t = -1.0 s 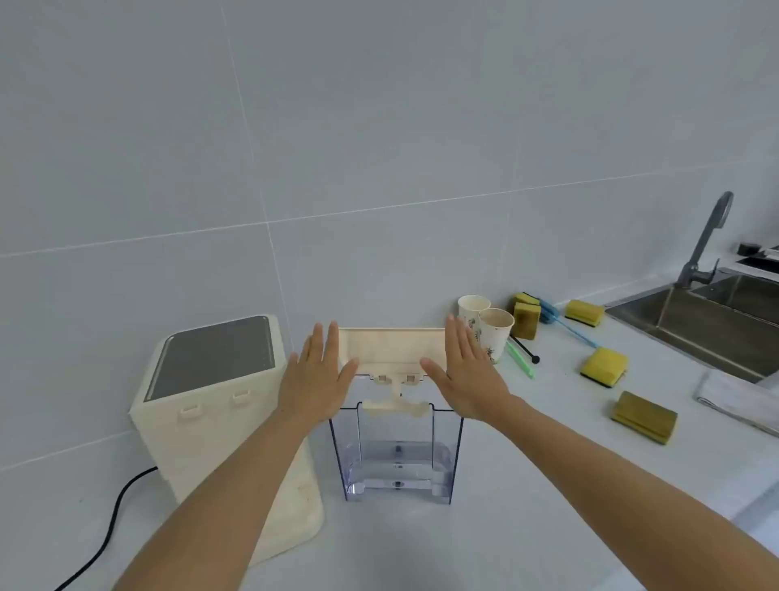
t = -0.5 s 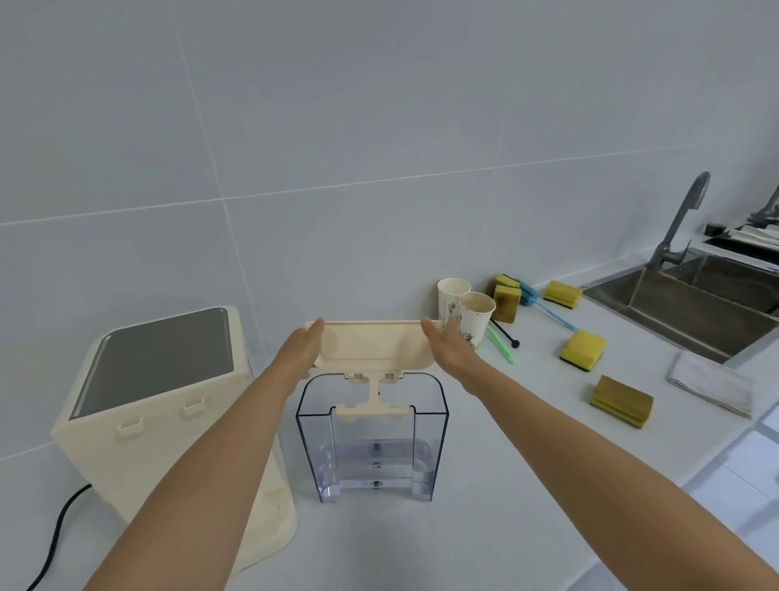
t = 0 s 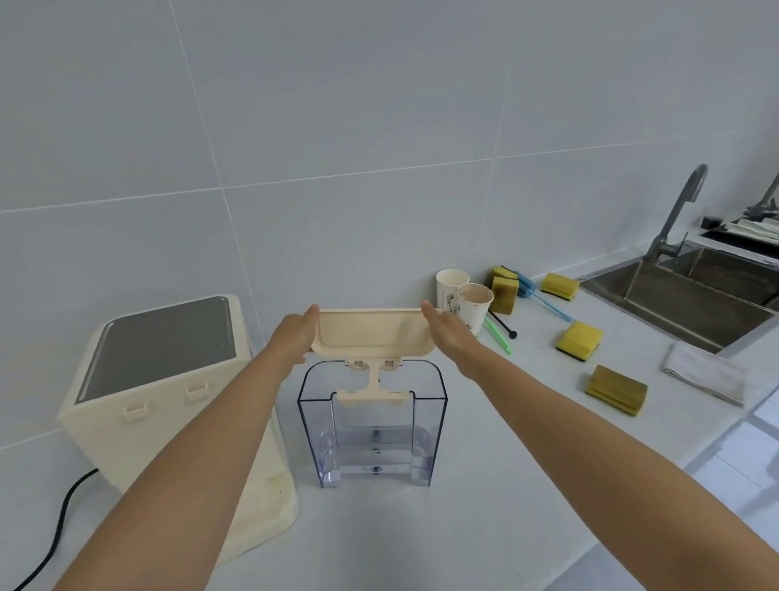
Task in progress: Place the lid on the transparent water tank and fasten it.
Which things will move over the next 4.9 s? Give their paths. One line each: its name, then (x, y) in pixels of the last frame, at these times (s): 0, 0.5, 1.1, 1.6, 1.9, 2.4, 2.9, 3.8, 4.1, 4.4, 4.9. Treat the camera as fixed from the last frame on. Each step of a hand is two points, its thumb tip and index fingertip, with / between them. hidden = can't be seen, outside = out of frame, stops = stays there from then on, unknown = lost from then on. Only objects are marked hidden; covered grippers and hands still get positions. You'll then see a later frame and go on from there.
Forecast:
cream tank lid: (372, 333) (372, 349) (373, 374) (371, 378) (370, 377) (367, 375) (368, 378) (381, 380) (392, 385) (392, 384) (366, 386)
transparent water tank: (374, 426) (374, 426) (374, 426) (374, 426) (375, 436) (376, 435) (378, 441) (387, 467) (386, 470) (385, 471) (361, 469)
left hand: (314, 305)/(318, 323) (307, 335)/(309, 359) (304, 381)/(301, 366) (306, 394)/(303, 378) (327, 393)/(296, 396) (342, 379)/(288, 408) (332, 359)/(309, 359) (416, 381)/(363, 338) (423, 403)/(350, 349) (419, 409)/(351, 360) (383, 429)/(350, 383)
right hand: (423, 301)/(423, 326) (432, 340)/(433, 357) (430, 384)/(433, 377) (433, 385)/(437, 378) (425, 357)/(439, 344) (413, 363)/(419, 371) (404, 380)/(420, 391) (378, 327)/(383, 319) (351, 347)/(356, 366) (347, 347)/(336, 351) (357, 346)/(353, 351)

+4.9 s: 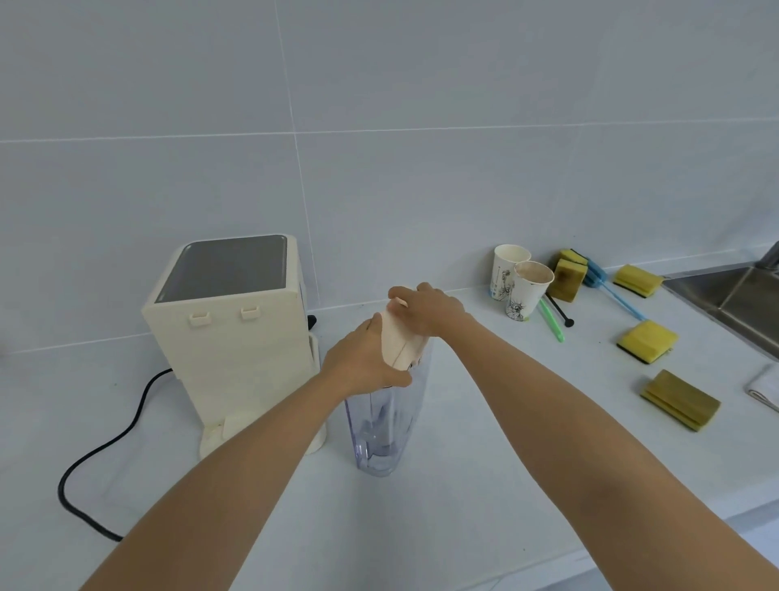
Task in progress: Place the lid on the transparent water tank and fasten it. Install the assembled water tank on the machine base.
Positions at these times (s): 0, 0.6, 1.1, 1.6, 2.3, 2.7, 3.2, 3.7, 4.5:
cream tank lid: (400, 338) (390, 340) (387, 338) (399, 338) (400, 338) (387, 325) (288, 302) (231, 299) (230, 304)
transparent water tank: (386, 417) (394, 404) (393, 404) (393, 399) (395, 401) (383, 393) (294, 378) (237, 377) (234, 379)
left hand: (409, 378)/(385, 332) (366, 369)/(360, 317) (358, 364)/(345, 304) (362, 410)/(348, 350) (363, 407)/(346, 360) (350, 403)/(333, 356) (258, 395)/(234, 351) (198, 395)/(180, 351) (198, 395)/(189, 342)
right hand: (398, 299)/(394, 304) (430, 316)/(435, 317) (435, 336)/(437, 318) (418, 402)/(444, 339) (419, 423)/(443, 377) (413, 415)/(435, 371) (328, 393)/(351, 337) (273, 389)/(290, 330) (269, 390)/(291, 329)

